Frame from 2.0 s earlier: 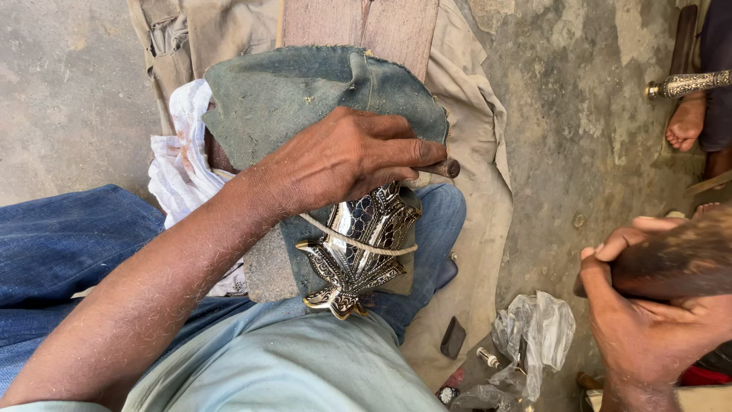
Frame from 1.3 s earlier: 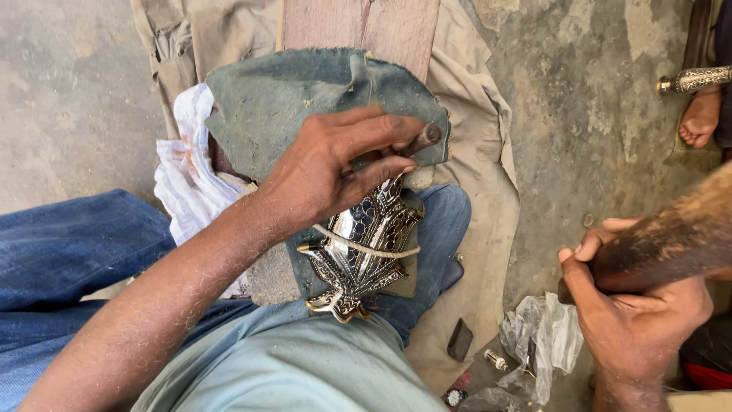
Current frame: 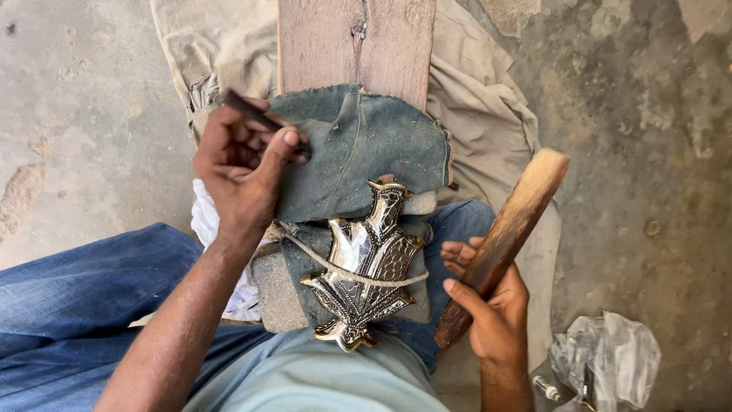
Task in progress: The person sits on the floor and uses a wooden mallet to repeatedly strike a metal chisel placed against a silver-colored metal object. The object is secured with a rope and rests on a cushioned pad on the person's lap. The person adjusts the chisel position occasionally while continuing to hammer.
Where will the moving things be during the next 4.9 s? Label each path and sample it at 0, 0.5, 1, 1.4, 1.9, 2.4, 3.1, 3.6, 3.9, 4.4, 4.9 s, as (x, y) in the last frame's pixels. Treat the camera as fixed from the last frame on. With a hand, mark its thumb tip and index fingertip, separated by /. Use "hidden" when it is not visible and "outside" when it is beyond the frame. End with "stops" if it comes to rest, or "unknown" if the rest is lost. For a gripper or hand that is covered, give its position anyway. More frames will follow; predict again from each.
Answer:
dark metal chisel: (263, 119) (250, 178) (239, 226) (231, 259) (293, 294) (234, 263) (257, 83) (312, 31) (353, 145) (424, 173) (445, 175)
wooden mallet stick: (503, 246) (469, 256) (463, 269) hidden hidden hidden hidden hidden hidden (453, 253) (522, 207)
engraved silver metal vase: (366, 265) (366, 265) (366, 265) (366, 265) (374, 260) (366, 251) (345, 256) stops
green cloth with frayed edge: (352, 147) (352, 147) (352, 147) (352, 147) (352, 147) (352, 147) (344, 129) (372, 118) (383, 107) stops
dark green cushion pad: (352, 275) (352, 275) (352, 275) (352, 275) (356, 268) (346, 277) (336, 277) stops
left hand: (286, 129)/(266, 109) (252, 227)/(261, 216) (266, 223)/(277, 212) (244, 262)/(244, 248) (303, 291)/(307, 261) (254, 260)/(241, 242) (302, 110)/(278, 91) (304, 42)/(318, 42) (369, 164)/(370, 149) (414, 193)/(439, 158) (421, 193)/(453, 156)
right hand: (449, 283)/(473, 242) (426, 284)/(442, 252) (434, 286)/(442, 265) (432, 307)/(447, 273) (364, 323)/(368, 315) (353, 333)/(341, 308) (421, 232)/(427, 185) (414, 213)/(417, 190) (385, 212)/(391, 193) (424, 282)/(438, 256) (502, 248)/(523, 234)

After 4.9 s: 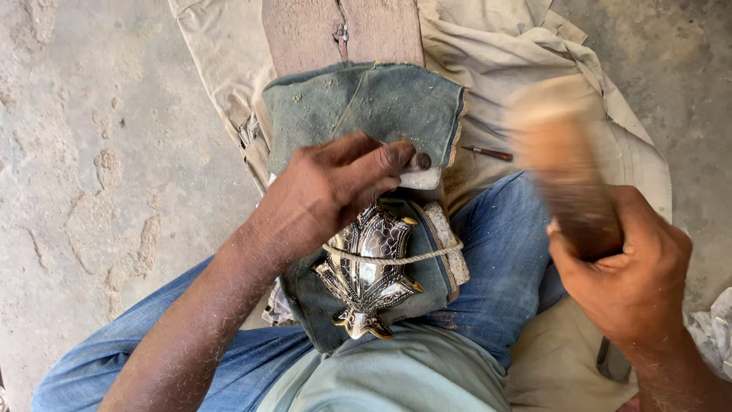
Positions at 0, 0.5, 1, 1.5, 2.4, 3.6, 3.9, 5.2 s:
dark metal chisel: (416, 162) (422, 157) (417, 166) (417, 162) (423, 178) (364, 179) (347, 180) (353, 169)
wooden mallet stick: (567, 172) (562, 155) (540, 172) (513, 172) (567, 189) (507, 226) (617, 295) (480, 68)
left hand: (397, 186)/(417, 142) (394, 186)/(412, 146) (387, 187)/(415, 145) (393, 183)/(417, 138) (390, 193)/(419, 159) (377, 186)/(432, 176) (363, 201)/(357, 167) (370, 193)/(346, 155)
right hand: (553, 226)/(575, 204) (553, 204)/(576, 171) (564, 213)/(588, 176) (569, 215)/(573, 180) (559, 227)/(570, 212) (562, 246)/(568, 209) (517, 281)/(540, 261) (574, 152)/(535, 72)

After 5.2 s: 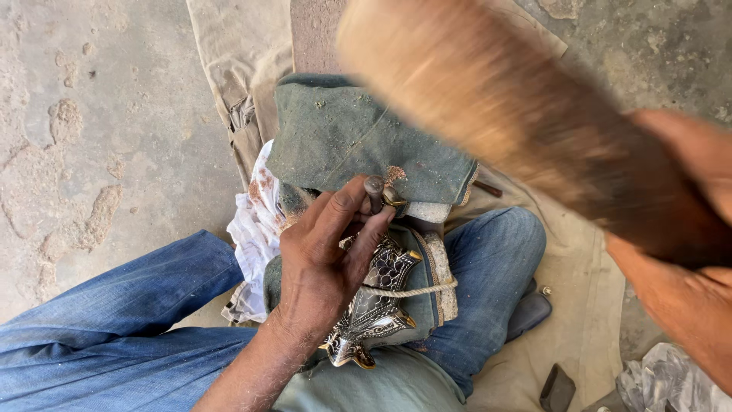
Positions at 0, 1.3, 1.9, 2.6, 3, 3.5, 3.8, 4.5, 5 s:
wooden mallet stick: (526, 120) (469, 165) (448, 171) (510, 107) (416, 150) (469, 102) (422, 122) (418, 173) (413, 142)
left hand: (388, 220)/(372, 178) (387, 219)/(371, 182) (389, 216)/(370, 195) (386, 219)/(369, 187) (388, 219)/(370, 186) (387, 219)/(368, 186) (389, 218)/(369, 189) (389, 220)/(373, 195) (390, 218)/(367, 199)
right hand: (600, 222)/(584, 142) (538, 202)/(522, 128) (540, 199)/(518, 124) (516, 187)/(502, 109) (530, 200)/(508, 116) (511, 181)/(482, 106) (492, 180)/(478, 107) (524, 206)/(479, 115) (521, 198)/(495, 112)

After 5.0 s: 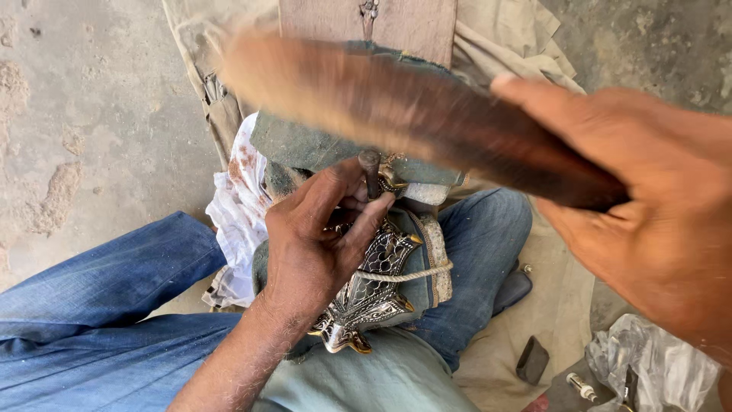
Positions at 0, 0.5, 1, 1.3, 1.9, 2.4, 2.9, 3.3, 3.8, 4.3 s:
dark metal chisel: (371, 174) (372, 185) (370, 181) (377, 175) (389, 180) (391, 185) (387, 197) (364, 169) (381, 176) (389, 186)
wooden mallet stick: (423, 119) (440, 151) (403, 132) (492, 88) (544, 108) (431, 140) (409, 154) (682, 129) (558, 180) (532, 188)
left hand: (390, 201)/(366, 181) (386, 204)/(370, 172) (385, 205)/(368, 170) (387, 206)/(370, 168) (390, 213)/(378, 171) (387, 221)/(384, 173) (393, 223)/(390, 192) (390, 198)/(361, 177) (392, 205)/(379, 163) (390, 208)/(385, 171)
right hand: (536, 182)/(519, 89) (532, 197)/(487, 116) (519, 196)/(499, 97) (534, 188)/(521, 90) (520, 196)/(517, 115) (517, 198)/(500, 115) (499, 215)/(491, 139) (589, 214)/(605, 154) (606, 221)/(599, 149) (607, 233)/(620, 168)

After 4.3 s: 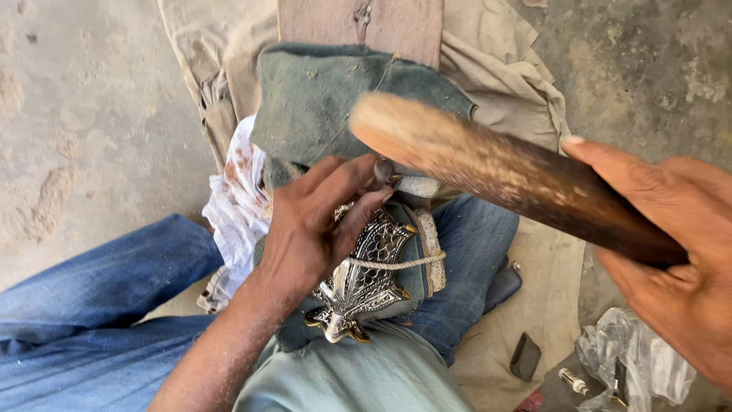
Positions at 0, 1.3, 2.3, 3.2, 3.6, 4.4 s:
dark metal chisel: (381, 174) (383, 177) (389, 166) (385, 174) (386, 165) (386, 160)
wooden mallet stick: (515, 176) (499, 216) (531, 160) (494, 185) (495, 169) (629, 135)
left hand: (382, 195)/(377, 159) (386, 192)/(389, 158) (388, 188)/(388, 152) (393, 187)/(388, 159) (391, 185)/(385, 145) (390, 186)/(381, 145)
right hand: (584, 215)/(593, 155) (560, 264)/(575, 179) (559, 243)/(602, 151) (549, 244)/(536, 154) (555, 220)/(554, 145) (586, 227)/(597, 220)

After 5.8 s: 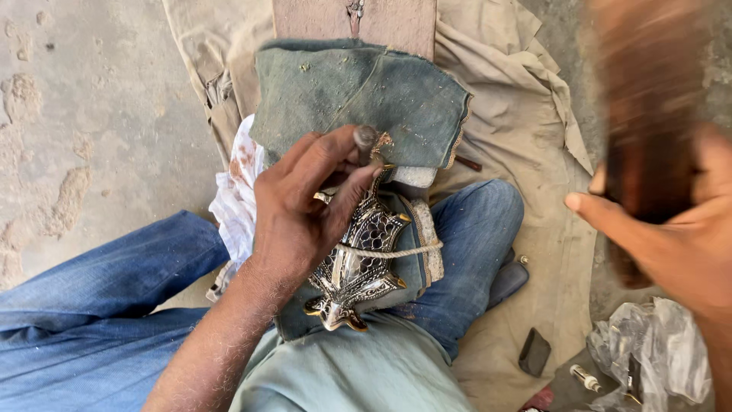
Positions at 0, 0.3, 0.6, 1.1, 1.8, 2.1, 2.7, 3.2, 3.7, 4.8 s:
dark metal chisel: (365, 144) (360, 153) (364, 157) (366, 164) (204, 178) (230, 198) (339, 148) (350, 144) (365, 147) (379, 147)
wooden mallet stick: (646, 132) (668, 262) (502, 158) (512, 187) (552, 295) (526, 315) (620, 166) (500, 42) (465, 117) (520, 140)
left hand: (371, 175)/(361, 138) (374, 181)/(359, 147) (373, 183)/(363, 143) (374, 179)/(368, 140) (235, 184)/(206, 173) (258, 214)/(239, 200) (353, 185)/(336, 151) (357, 179)/(341, 130) (371, 176)/(361, 128) (377, 181)/(379, 130)
right hand: (586, 194)/(615, 157) (608, 199)/(627, 148) (589, 222)/(578, 146) (595, 234)/(579, 152) (487, 295)/(505, 280) (478, 304)/(495, 296) (512, 240)/(527, 216) (511, 125)/(509, 84) (567, 152)/(522, 107) (598, 175)/(564, 137)

